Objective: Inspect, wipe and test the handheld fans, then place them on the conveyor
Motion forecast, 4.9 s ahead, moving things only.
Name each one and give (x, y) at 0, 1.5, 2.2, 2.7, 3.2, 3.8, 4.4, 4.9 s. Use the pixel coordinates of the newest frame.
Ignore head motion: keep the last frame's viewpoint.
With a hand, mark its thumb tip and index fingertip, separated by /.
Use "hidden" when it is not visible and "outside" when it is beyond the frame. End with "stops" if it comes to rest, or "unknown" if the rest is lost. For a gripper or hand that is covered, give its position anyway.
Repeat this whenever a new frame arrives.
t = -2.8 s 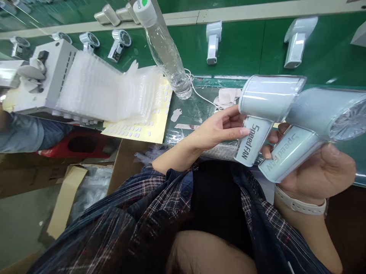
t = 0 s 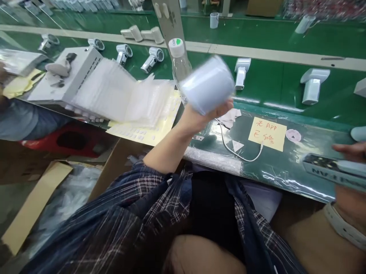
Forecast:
light blue handheld fan: (207, 88) outside (359, 128) stops
light blue handheld fan: (242, 72) hidden (254, 76) (234, 109) (223, 110) (215, 110) (214, 113) (223, 113)
light blue handheld fan: (313, 84) (313, 84) (273, 68) (250, 104) (242, 102) (226, 94) (229, 92) (235, 97)
white charging cable: (236, 155) (236, 155) (236, 155) (236, 155) (221, 162) (215, 157) (224, 162) (207, 115)

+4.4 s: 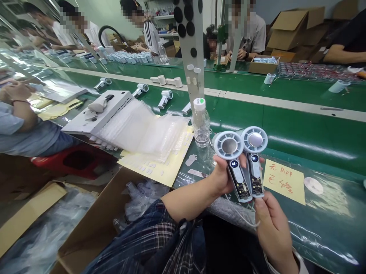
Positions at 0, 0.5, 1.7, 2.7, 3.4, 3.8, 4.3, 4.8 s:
light blue handheld fan: (232, 162) (241, 164) (246, 202) (268, 164) (262, 168) (264, 167) (262, 167) (266, 172)
light blue handheld fan: (254, 156) (263, 168) (267, 211) (271, 215) (307, 198) (304, 194) (300, 196) (298, 194)
white wiping cloth: hidden hidden (269, 178) (247, 156) stops
white charging cable: (240, 215) (218, 151) stops
left hand: (215, 158)/(242, 168) (225, 153)/(248, 176) (252, 172)/(264, 204) (252, 220)/(260, 183) (272, 198)/(263, 174) (273, 195)/(264, 172) (272, 187)/(260, 172) (274, 199)/(266, 178)

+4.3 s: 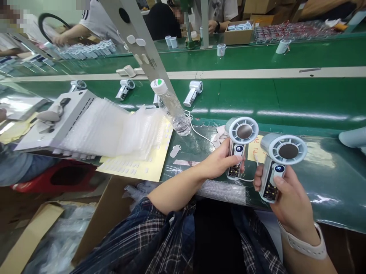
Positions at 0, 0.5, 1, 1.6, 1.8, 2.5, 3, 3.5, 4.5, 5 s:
light blue handheld fan: (240, 143) (243, 147) (242, 147) (251, 152) (256, 152) (249, 155) (256, 159) (259, 164) (247, 190) (232, 170)
light blue handheld fan: (280, 162) (278, 162) (288, 162) (286, 164) (289, 164) (299, 171) (292, 171) (292, 180) (293, 206) hidden
left hand: (248, 161)/(240, 148) (251, 172)/(245, 154) (252, 167)/(244, 150) (237, 158)/(235, 149) (244, 167)/(245, 148) (246, 171)/(252, 150) (247, 178)/(256, 156) (252, 188)/(252, 167) (253, 178)/(259, 178) unknown
right hand: (270, 171)/(265, 164) (268, 172)/(267, 161) (277, 170)/(274, 164) (289, 166)/(269, 158) (294, 165)/(272, 155) (312, 175)/(287, 158) (290, 165)/(287, 164) unknown

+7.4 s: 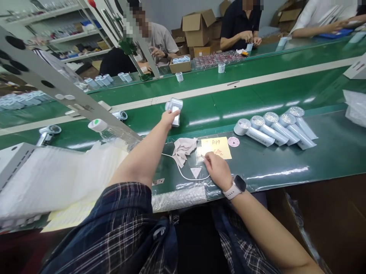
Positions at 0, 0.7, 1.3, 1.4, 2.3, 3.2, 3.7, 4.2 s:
light blue handheld fan: hidden (161, 143) (164, 148) (165, 149) (135, 156) (177, 187) (176, 176) (177, 165)
light blue handheld fan: hidden (172, 132) (175, 137) (176, 138) (149, 145) (192, 183) (189, 177) (201, 203)
white wiping cloth: (184, 150) (184, 150) (184, 150) (184, 150) (184, 150) (176, 165) (178, 141) (171, 154)
white charging cable: (186, 177) (182, 189) (175, 196) (178, 197) (164, 156) stops
right hand: (206, 159)/(204, 160) (192, 170)/(199, 178) (179, 177)/(187, 186) (180, 179)/(187, 186) (191, 161)/(195, 162) (168, 177)/(168, 170) (172, 129)/(177, 139) (193, 190)/(194, 177)

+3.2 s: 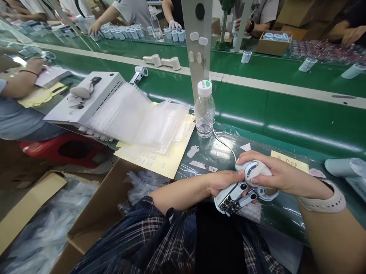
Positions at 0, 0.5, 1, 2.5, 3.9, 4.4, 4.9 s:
light blue handheld fan: (237, 189) (239, 177) (292, 184) (257, 165) (268, 180) (279, 185) (269, 181)
light blue handheld fan: (257, 196) (258, 188) (267, 226) (306, 195) (300, 195) (301, 199) (307, 208)
white wiping cloth: (257, 170) (272, 145) (254, 155) stops
left hand: (238, 170)/(244, 194) (228, 161)/(241, 188) (260, 232)/(260, 202) (272, 190)/(255, 168) (265, 180)/(252, 173) (283, 199)/(265, 180) (275, 189)/(266, 184)
right hand: (245, 179)/(235, 166) (272, 127)/(252, 136) (259, 206)/(255, 188) (294, 204)/(284, 196) (309, 200)/(283, 186) (308, 201)/(285, 192) (318, 207)/(291, 199)

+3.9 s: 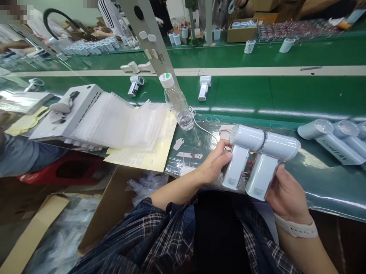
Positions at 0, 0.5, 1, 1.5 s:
light blue handheld fan: (272, 160) (271, 162) (273, 168) (278, 164)
left hand: (235, 151)/(231, 151) (245, 161)/(240, 153) (240, 155)/(242, 157) (242, 164)/(238, 155)
right hand: (277, 161)/(260, 157) (275, 162)/(259, 160) (280, 163)/(262, 164) (282, 159)/(272, 151)

